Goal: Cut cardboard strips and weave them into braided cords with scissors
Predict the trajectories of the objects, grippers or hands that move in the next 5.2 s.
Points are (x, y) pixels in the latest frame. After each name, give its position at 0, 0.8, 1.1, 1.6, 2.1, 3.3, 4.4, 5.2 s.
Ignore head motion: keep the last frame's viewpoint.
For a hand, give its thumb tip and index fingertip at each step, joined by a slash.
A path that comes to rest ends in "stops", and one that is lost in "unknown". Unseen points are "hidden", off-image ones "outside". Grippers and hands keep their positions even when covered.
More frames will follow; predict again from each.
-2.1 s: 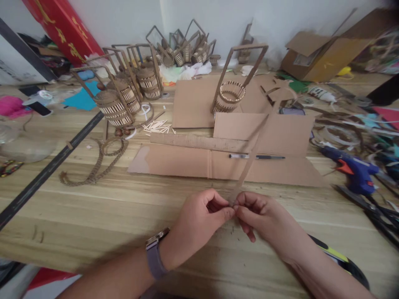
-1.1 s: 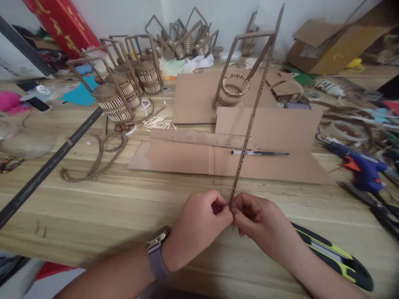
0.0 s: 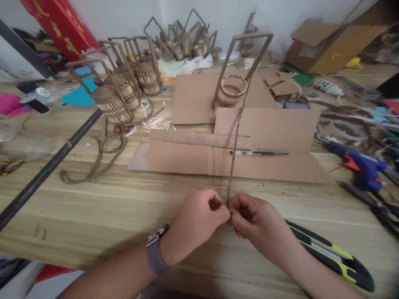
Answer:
long narrow cardboard strip: (236, 145) (241, 141) (241, 137) (240, 138) (240, 141) (236, 143) (239, 143) (248, 138)
left hand: (224, 212)/(224, 215) (223, 207)/(223, 213) (223, 210)/(224, 216) (226, 206)/(225, 211) (228, 204)/(227, 212) (223, 208)/(225, 215) (229, 207)/(230, 216) (218, 205)/(223, 216)
right hand: (229, 215)/(233, 220) (228, 209)/(231, 216) (232, 214)/(234, 219) (233, 210)/(235, 215) (234, 204)/(237, 213) (230, 209)/(233, 216) (230, 202)/(236, 210) (230, 204)/(236, 214)

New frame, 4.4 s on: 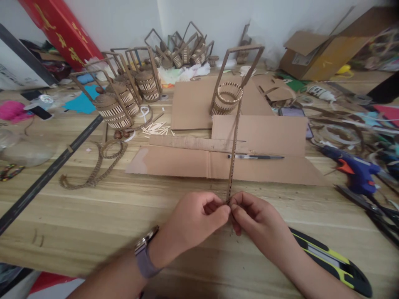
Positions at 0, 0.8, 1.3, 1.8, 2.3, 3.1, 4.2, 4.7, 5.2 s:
long narrow cardboard strip: (234, 148) (243, 143) (248, 144) (246, 149) (241, 149) (232, 154) (227, 151) (228, 152) (230, 155)
black and yellow utility knife: (322, 256) (322, 256) (322, 256) (322, 256) (322, 256) (322, 256) (278, 230) (276, 221) (273, 222)
left hand: (226, 211)/(227, 220) (215, 209)/(220, 221) (225, 207)/(232, 209) (227, 200)/(227, 212) (225, 202)/(234, 207) (224, 206)/(232, 210) (223, 192)/(220, 202) (220, 191)/(219, 204) (223, 196)/(218, 211)
right hand: (227, 207)/(232, 214) (226, 208)/(232, 218) (236, 208)/(237, 219) (230, 210)/(230, 204) (232, 208)/(232, 212) (234, 207)/(233, 212) (259, 225)/(255, 207) (260, 222)/(253, 197) (241, 211)/(226, 192)

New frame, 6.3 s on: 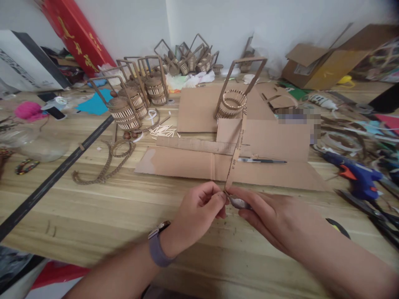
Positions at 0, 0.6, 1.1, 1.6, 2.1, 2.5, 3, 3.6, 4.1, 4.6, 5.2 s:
long narrow cardboard strip: (236, 155) (237, 154) (236, 151) (235, 153) (240, 157) (233, 161) (230, 160) (230, 161) (231, 159) (227, 159) (226, 151)
black and yellow utility knife: (274, 216) (271, 216) (275, 231) (262, 223) (262, 223) (262, 223) (262, 223) (262, 223) (262, 223) (262, 223) (271, 211)
left hand: (226, 195)/(222, 208) (229, 194)/(226, 208) (226, 189)/(227, 203) (224, 192)/(224, 205) (233, 200)/(234, 211) (232, 207)/(236, 217) (233, 203)/(235, 215) (234, 207)/(237, 217) (233, 206)/(235, 210) (230, 202)/(232, 210) (215, 182)/(216, 193)
right hand: (244, 207)/(228, 190) (242, 204)/(227, 191) (244, 201)/(230, 189) (234, 207)/(232, 198) (239, 200)/(235, 202) (243, 200)/(242, 208) (236, 206)/(238, 205) (241, 203)/(242, 210) (241, 203)/(243, 208) (242, 201)/(244, 204) (254, 211)/(241, 194)

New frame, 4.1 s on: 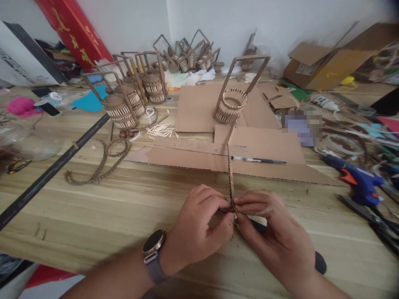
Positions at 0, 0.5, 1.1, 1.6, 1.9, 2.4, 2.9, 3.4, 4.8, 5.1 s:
long narrow cardboard strip: (229, 162) (225, 162) (224, 153) (230, 157) (231, 156) (232, 157) (228, 156) (226, 157) (227, 165) (233, 163)
black and yellow utility knife: (263, 230) (263, 230) (270, 218) (259, 220) (257, 220) (257, 221) (261, 223) (249, 236) (249, 240) (249, 240)
left hand: (230, 212)/(232, 216) (227, 208)/(229, 217) (212, 187)/(213, 197) (217, 193)/(218, 205) (218, 195)/(220, 207) (220, 199)/(224, 208) (221, 194)/(223, 206) (215, 192)/(215, 203) (237, 218)/(236, 221) (227, 209)/(229, 217)
right hand: (238, 209)/(240, 216) (239, 207)/(242, 210) (251, 217)/(239, 199) (244, 214)/(223, 185) (243, 215)/(222, 191) (242, 214)/(221, 189) (242, 217)/(224, 189) (227, 229)/(227, 221) (242, 210)/(241, 218) (237, 212)/(236, 217)

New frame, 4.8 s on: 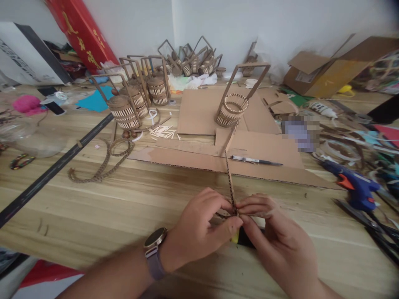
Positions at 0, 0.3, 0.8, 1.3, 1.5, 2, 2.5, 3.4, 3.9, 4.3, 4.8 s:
left hand: (237, 217)/(236, 220) (227, 209)/(229, 217) (228, 210)/(231, 221) (227, 210)/(227, 221) (227, 211)/(230, 222) (235, 213)/(233, 220) (222, 210)/(222, 221) (220, 205)/(225, 215) (221, 208)/(225, 221) (223, 205)/(226, 216) (219, 205)/(225, 215)
right hand: (242, 210)/(241, 218) (237, 212)/(236, 217) (244, 209)/(242, 217) (237, 211)/(236, 211) (240, 210)/(238, 214) (243, 211)/(241, 214) (233, 213)/(231, 216) (235, 213)/(231, 216) (241, 208)/(239, 214) (234, 211)/(233, 213) (233, 211)/(230, 215)

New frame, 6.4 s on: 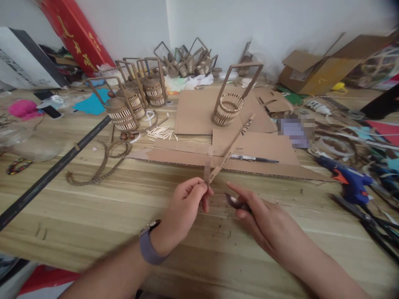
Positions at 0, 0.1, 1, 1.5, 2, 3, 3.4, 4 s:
long narrow cardboard strip: (228, 154) (235, 156) (246, 163) (245, 160) (230, 157) (232, 160) (229, 160) (232, 162)
black and yellow utility knife: (249, 212) (251, 213) (252, 216) (252, 216) (252, 215) (261, 229) stops
left hand: (206, 185)/(210, 198) (210, 188)/(212, 203) (215, 196)/(214, 214) (218, 198)/(214, 218) (219, 199)/(217, 216) (225, 207)/(231, 217) (232, 209)/(229, 225) (222, 209)/(220, 224)
right hand: (239, 206)/(226, 185) (238, 206)/(224, 188) (234, 210)/(221, 193) (238, 212)/(221, 199) (237, 209)/(220, 194) (237, 208)/(232, 206) (238, 207)/(236, 211) (233, 210)/(230, 213)

